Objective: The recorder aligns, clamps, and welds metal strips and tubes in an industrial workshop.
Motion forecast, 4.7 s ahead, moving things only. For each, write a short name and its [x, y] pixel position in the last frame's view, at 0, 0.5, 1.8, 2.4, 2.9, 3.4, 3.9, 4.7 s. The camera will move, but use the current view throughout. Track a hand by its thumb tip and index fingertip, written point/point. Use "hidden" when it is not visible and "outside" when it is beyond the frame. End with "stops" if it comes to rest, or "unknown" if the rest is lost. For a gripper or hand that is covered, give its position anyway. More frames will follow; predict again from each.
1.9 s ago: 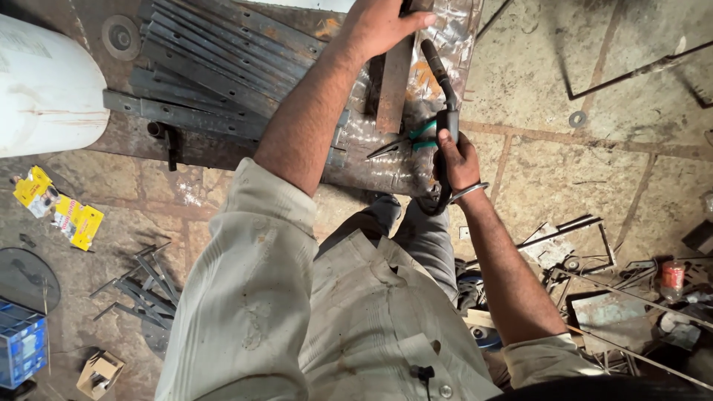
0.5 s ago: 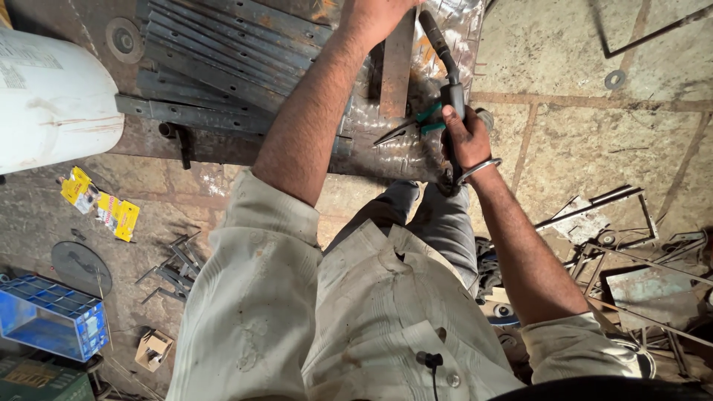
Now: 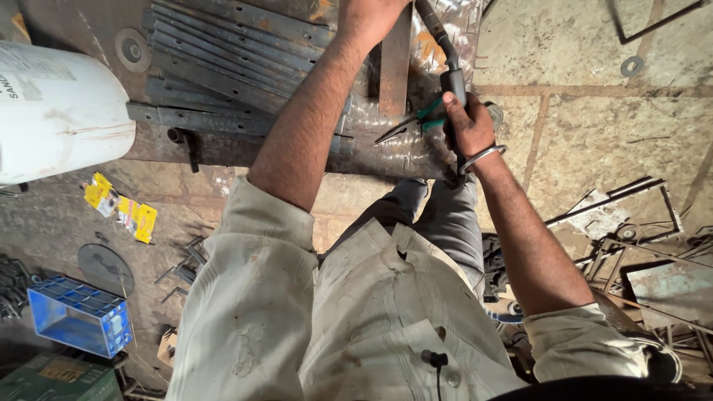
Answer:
black MIG welding torch: [453, 84] [452, 72] [448, 71] [537, 97] [559, 133] [390, 123] [363, 89] [360, 75]
right hand: [449, 94]/[449, 109] [450, 81]/[452, 105] [442, 83]/[450, 105] [542, 111]/[509, 110] [572, 167]/[534, 141] [393, 150]/[405, 133] [349, 104]/[378, 87] [343, 85]/[370, 75]

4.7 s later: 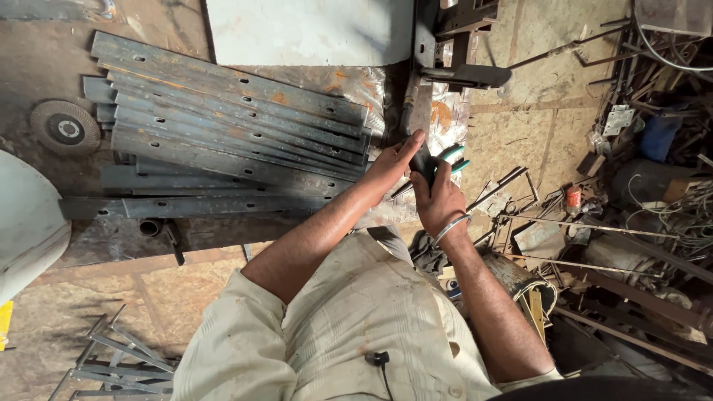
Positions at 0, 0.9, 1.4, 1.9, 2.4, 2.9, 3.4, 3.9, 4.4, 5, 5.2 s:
black MIG welding torch: [421, 159] [422, 160] [427, 159] [433, 160] [438, 151] [442, 152] [448, 149] [452, 145] [455, 144] [460, 144] [463, 146]
left hand: [419, 137]/[426, 144] [422, 138]/[430, 156] [427, 137]/[431, 158] [437, 146]/[427, 172] [449, 158]/[445, 161] [456, 166]/[449, 150] [464, 163]/[456, 146] [453, 161]/[466, 140] [467, 156]/[466, 142] [477, 150]/[464, 152] [482, 153]/[471, 154]
right hand: [415, 174]/[435, 162] [417, 175]/[437, 162] [423, 176]/[442, 162] [431, 177]/[446, 161] [447, 174]/[459, 155] [454, 174]/[464, 155] [462, 170]/[471, 153] [470, 169]/[475, 151] [473, 166]/[478, 146] [480, 165]/[480, 150] [483, 165]/[482, 151]

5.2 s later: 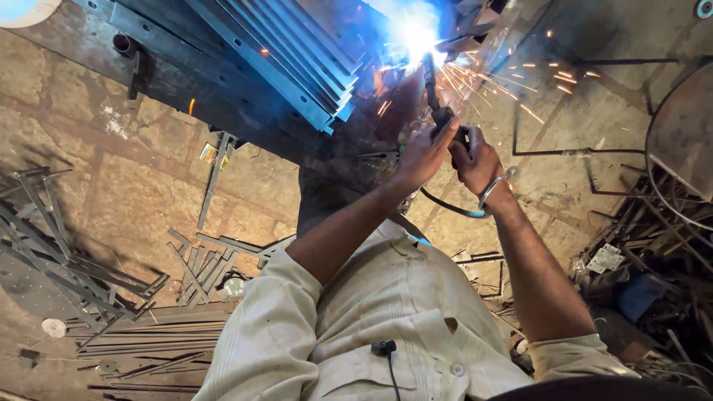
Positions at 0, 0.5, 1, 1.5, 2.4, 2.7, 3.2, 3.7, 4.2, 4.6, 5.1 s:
black MIG welding torch: [443, 117] [444, 117] [446, 117] [447, 116] [455, 130] [465, 114] [494, 100] [547, 90] [562, 52] [550, 41] [544, 26]
left hand: [455, 123]/[448, 137] [456, 124]/[449, 140] [457, 125]/[450, 139] [459, 123]/[454, 140] [464, 132]/[457, 146] [469, 123]/[461, 135] [457, 119]/[443, 117] [510, 120]/[483, 113] [536, 74]/[489, 84] [553, 47]/[491, 67] [559, 33]/[497, 56]
right hand: [452, 142]/[459, 134] [452, 142]/[460, 137] [454, 142]/[460, 133] [456, 141]/[461, 134] [461, 147]/[465, 132] [467, 124]/[468, 116] [508, 109]/[500, 126] [553, 101]/[544, 116] [575, 63]/[567, 76] [581, 49]/[559, 62] [564, 31]/[547, 46]

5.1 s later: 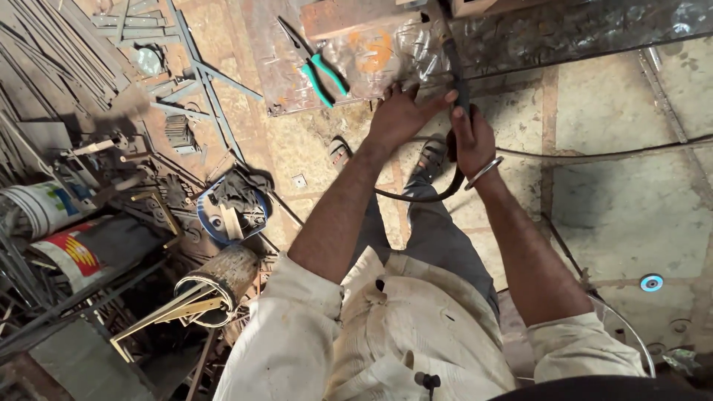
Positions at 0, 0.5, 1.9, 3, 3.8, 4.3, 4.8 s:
black MIG welding torch: [460, 94] [462, 83] [453, 82] [456, 77] stops
left hand: [454, 104]/[424, 85] [455, 90]/[417, 85] [444, 92]/[424, 94] [449, 90]/[427, 100] [452, 91]/[428, 102] [453, 92]/[424, 107] [451, 91]/[416, 102]

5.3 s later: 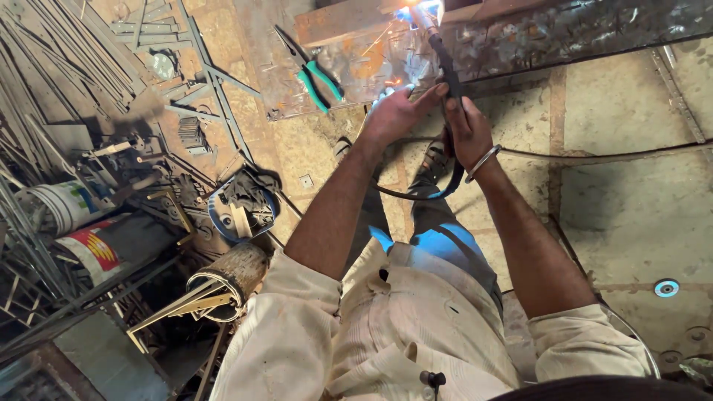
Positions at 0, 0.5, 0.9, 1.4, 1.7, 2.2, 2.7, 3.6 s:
left hand: [441, 92]/[409, 98] [443, 90]/[416, 100] [446, 88]/[420, 90] [439, 110]/[434, 116] [381, 165]/[375, 168] [297, 221]/[287, 228] [308, 209]/[297, 208] [304, 219]/[294, 219]
right hand: [452, 97]/[446, 114] [454, 95]/[450, 116] [460, 91]/[453, 111] [461, 85]/[455, 107] [459, 85]/[460, 105] [458, 84]/[457, 106] [459, 96]/[457, 116] [460, 87]/[461, 108]

